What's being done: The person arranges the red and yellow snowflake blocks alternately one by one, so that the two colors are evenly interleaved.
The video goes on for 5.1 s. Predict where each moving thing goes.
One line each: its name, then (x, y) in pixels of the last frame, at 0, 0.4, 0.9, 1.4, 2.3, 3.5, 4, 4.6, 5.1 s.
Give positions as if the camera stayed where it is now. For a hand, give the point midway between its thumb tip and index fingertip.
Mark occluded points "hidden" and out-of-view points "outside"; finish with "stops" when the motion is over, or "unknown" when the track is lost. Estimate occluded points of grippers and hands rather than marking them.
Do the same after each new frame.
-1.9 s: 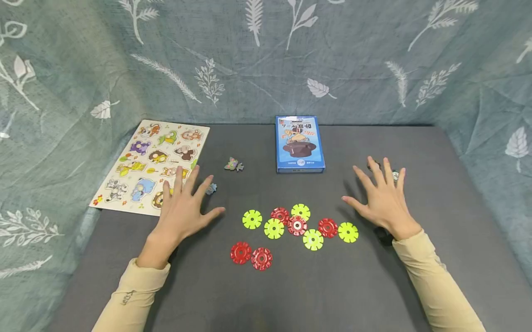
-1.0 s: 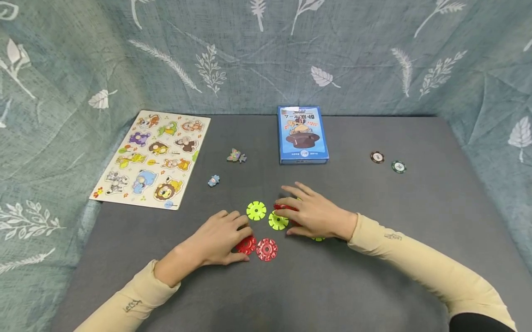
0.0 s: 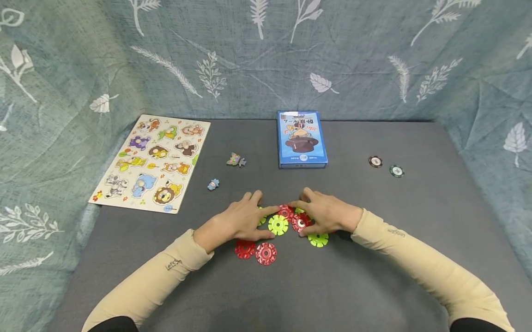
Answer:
red snowflake disc: (245, 249) (245, 256) (245, 265) (244, 266) (242, 269) (240, 195) stops
yellow snowflake disc: (258, 218) (263, 235) (262, 250) (262, 250) (262, 253) (261, 257) (262, 257) (277, 224) (269, 201)
red snowflake disc: hidden hidden (340, 240) (337, 259) stops
yellow snowflake disc: (355, 227) (355, 227) (354, 229) (356, 240) (360, 259) stops
red snowflake disc: (266, 254) (266, 259) (265, 279) stops
yellow snowflake disc: (278, 224) (281, 244) (286, 265) stops
red snowflake disc: (284, 213) (287, 233) (287, 247) stops
red snowflake disc: (301, 222) (302, 243) (305, 261) stops
yellow snowflake disc: (302, 209) (305, 226) (308, 247) stops
yellow snowflake disc: (318, 237) (322, 248) (325, 274) stops
left hand: (268, 220) (270, 243) (250, 254) (241, 263) (236, 268) (235, 194) stops
right hand: (283, 218) (287, 238) (325, 229) (304, 241) (254, 251) (254, 254) (251, 258) (266, 224) (256, 201)

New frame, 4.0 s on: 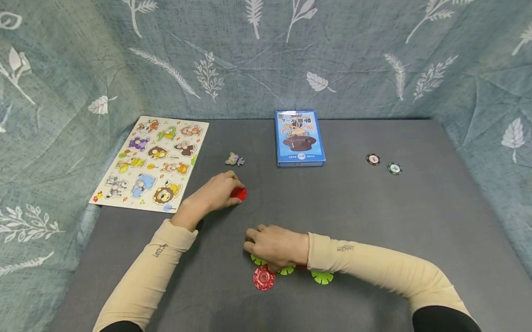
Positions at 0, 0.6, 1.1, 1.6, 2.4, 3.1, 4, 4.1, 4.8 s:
yellow snowflake disc: (260, 255) (275, 222) (267, 200) (258, 195) stops
left hand: (234, 194) (234, 194) (232, 197) (232, 197) (232, 197) (249, 192) (254, 194) stops
right hand: (250, 256) (264, 223) (254, 200) (244, 193) (243, 194) (254, 189) (290, 230) (298, 237) (321, 256)

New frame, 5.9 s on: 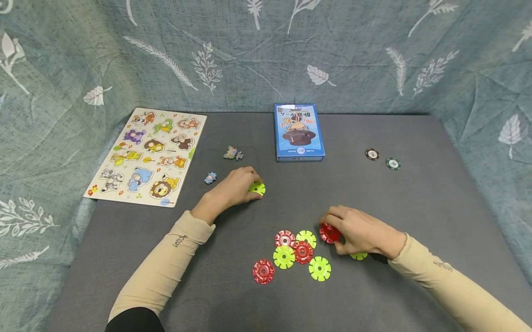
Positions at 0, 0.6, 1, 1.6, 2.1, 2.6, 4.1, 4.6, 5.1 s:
red snowflake disc: (330, 232) (299, 194) (284, 188) (275, 187) stops
right hand: (315, 231) (285, 193) (269, 187) (260, 186) (261, 188) (261, 188) (309, 207) (341, 239) (345, 245)

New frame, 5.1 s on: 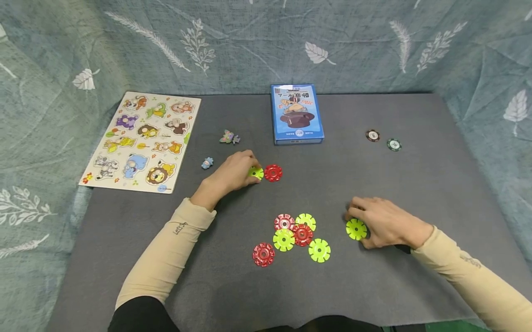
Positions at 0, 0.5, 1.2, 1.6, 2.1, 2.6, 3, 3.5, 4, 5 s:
yellow snowflake disc: (357, 229) (356, 230) (356, 230) (353, 218) (327, 188) (303, 175) (295, 172) stops
left hand: (251, 175) (251, 175) (269, 173) stops
right hand: (342, 229) (342, 230) (342, 230) (339, 217) (314, 190) (289, 177) (279, 173) (276, 171) (275, 172) (281, 179)

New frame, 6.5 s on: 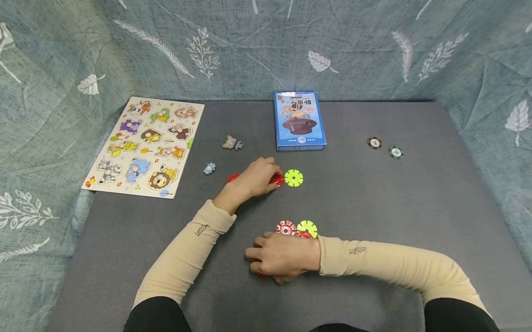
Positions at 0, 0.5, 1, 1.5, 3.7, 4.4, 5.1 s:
red snowflake disc: (263, 267) (262, 270) (265, 270) (284, 251) (313, 179) stops
right hand: (256, 269) (254, 271) (259, 266) (275, 247) (298, 182) stops

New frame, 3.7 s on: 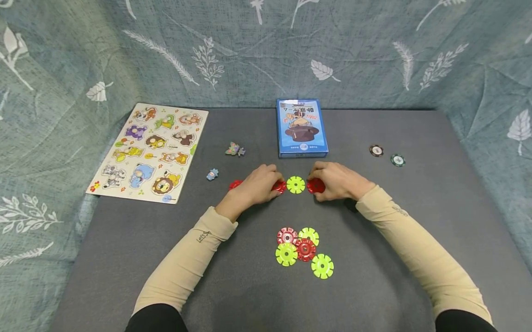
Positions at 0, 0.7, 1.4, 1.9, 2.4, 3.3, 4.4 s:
right hand: (301, 188) (298, 187) (299, 190) (298, 205) (296, 224) (282, 255) (278, 253)

